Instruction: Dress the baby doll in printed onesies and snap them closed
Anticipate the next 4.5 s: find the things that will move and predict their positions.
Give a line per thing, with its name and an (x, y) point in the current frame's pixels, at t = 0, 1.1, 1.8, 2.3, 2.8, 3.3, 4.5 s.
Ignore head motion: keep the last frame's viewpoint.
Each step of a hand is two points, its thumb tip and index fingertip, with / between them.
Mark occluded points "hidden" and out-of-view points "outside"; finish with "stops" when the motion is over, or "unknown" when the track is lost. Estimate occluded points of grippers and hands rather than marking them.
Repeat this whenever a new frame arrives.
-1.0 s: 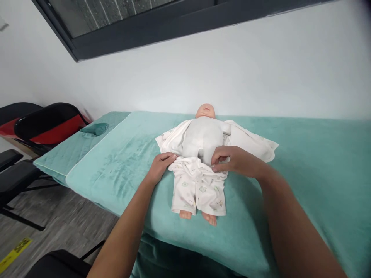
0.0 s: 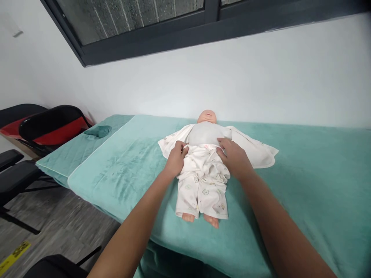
left hand: (188, 148)/(186, 149) (186, 151)/(188, 145) (193, 139)/(190, 141) (187, 138)/(189, 139) (192, 140)/(188, 140) (192, 135)/(189, 137) (190, 146)/(189, 145)
right hand: (219, 149)/(218, 150) (221, 154)/(219, 149) (220, 144)/(225, 141) (223, 147)/(224, 142) (224, 141)/(224, 141) (219, 139)/(222, 140) (222, 146)/(220, 145)

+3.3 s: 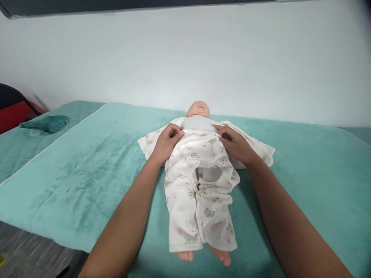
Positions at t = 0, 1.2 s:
printed baby pants: (200, 189) (200, 181)
left hand: (184, 134)/(180, 135) (181, 148)/(179, 146)
right hand: (217, 138)/(219, 139) (219, 146)/(216, 145)

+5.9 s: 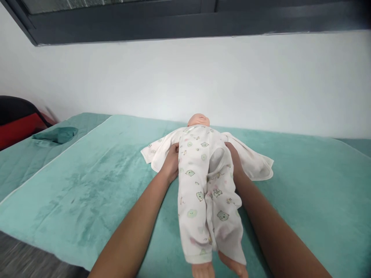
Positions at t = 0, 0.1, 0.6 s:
printed baby pants: (206, 190) (202, 190) (199, 194)
left hand: (188, 145)/(187, 145) (185, 145)/(183, 143) (182, 140)/(182, 142)
right hand: (222, 147)/(219, 146) (223, 145)/(222, 143) (203, 134)/(204, 133)

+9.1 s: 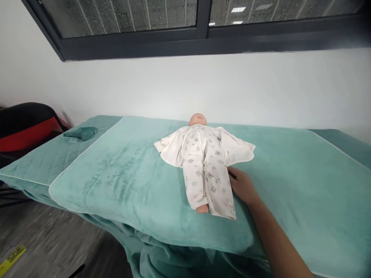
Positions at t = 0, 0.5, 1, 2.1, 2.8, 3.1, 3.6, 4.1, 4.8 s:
printed long-sleeved baby top: (223, 141) (223, 141) (224, 145) (188, 140) (202, 146) (202, 145) stops
right hand: (225, 173)/(219, 172) (225, 173)/(218, 171) (238, 143)/(244, 142) (186, 132)/(189, 128) (209, 129)/(216, 136) (207, 122)/(212, 127) (200, 120)/(200, 122) (200, 122)/(200, 122) (204, 124)/(205, 125)

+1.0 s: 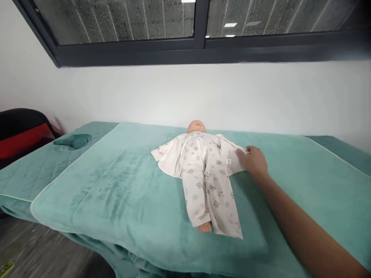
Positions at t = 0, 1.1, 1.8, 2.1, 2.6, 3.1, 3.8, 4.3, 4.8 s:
printed long-sleeved baby top: (225, 153) (188, 149) (202, 155) (202, 154) stops
left hand: (179, 239)/(178, 227) (204, 163)/(205, 163) (194, 131)/(198, 133) (198, 131)/(198, 134) (196, 128)/(197, 128) (197, 128)/(198, 129) (199, 130)/(200, 131) (200, 128)/(199, 130) (195, 128)/(193, 125)
right hand: (239, 151)/(245, 149) (185, 140)/(189, 135) (208, 137)/(216, 144) (206, 130)/(212, 135) (199, 128)/(199, 130) (200, 129)/(200, 130) (204, 132)/(205, 133) (200, 133)/(198, 134) (199, 134)/(197, 134)

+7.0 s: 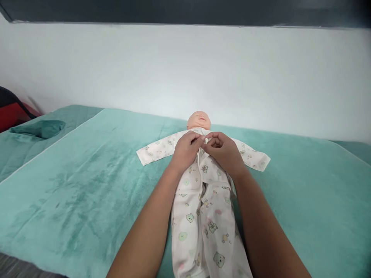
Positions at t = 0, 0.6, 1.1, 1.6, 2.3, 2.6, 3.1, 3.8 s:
left hand: (206, 137)/(203, 146) (205, 138)/(201, 144) (205, 141)/(200, 145) (201, 143)/(201, 142) (200, 155)/(199, 156) (204, 158)/(204, 156) (207, 152)/(206, 155) (211, 152)/(203, 149)
right hand: (203, 145)/(205, 139) (200, 146)/(204, 137) (201, 150)/(202, 138) (202, 148)/(202, 137) (207, 154)/(214, 160) (214, 152)/(211, 152) (208, 154)/(206, 149) (203, 160)/(203, 154)

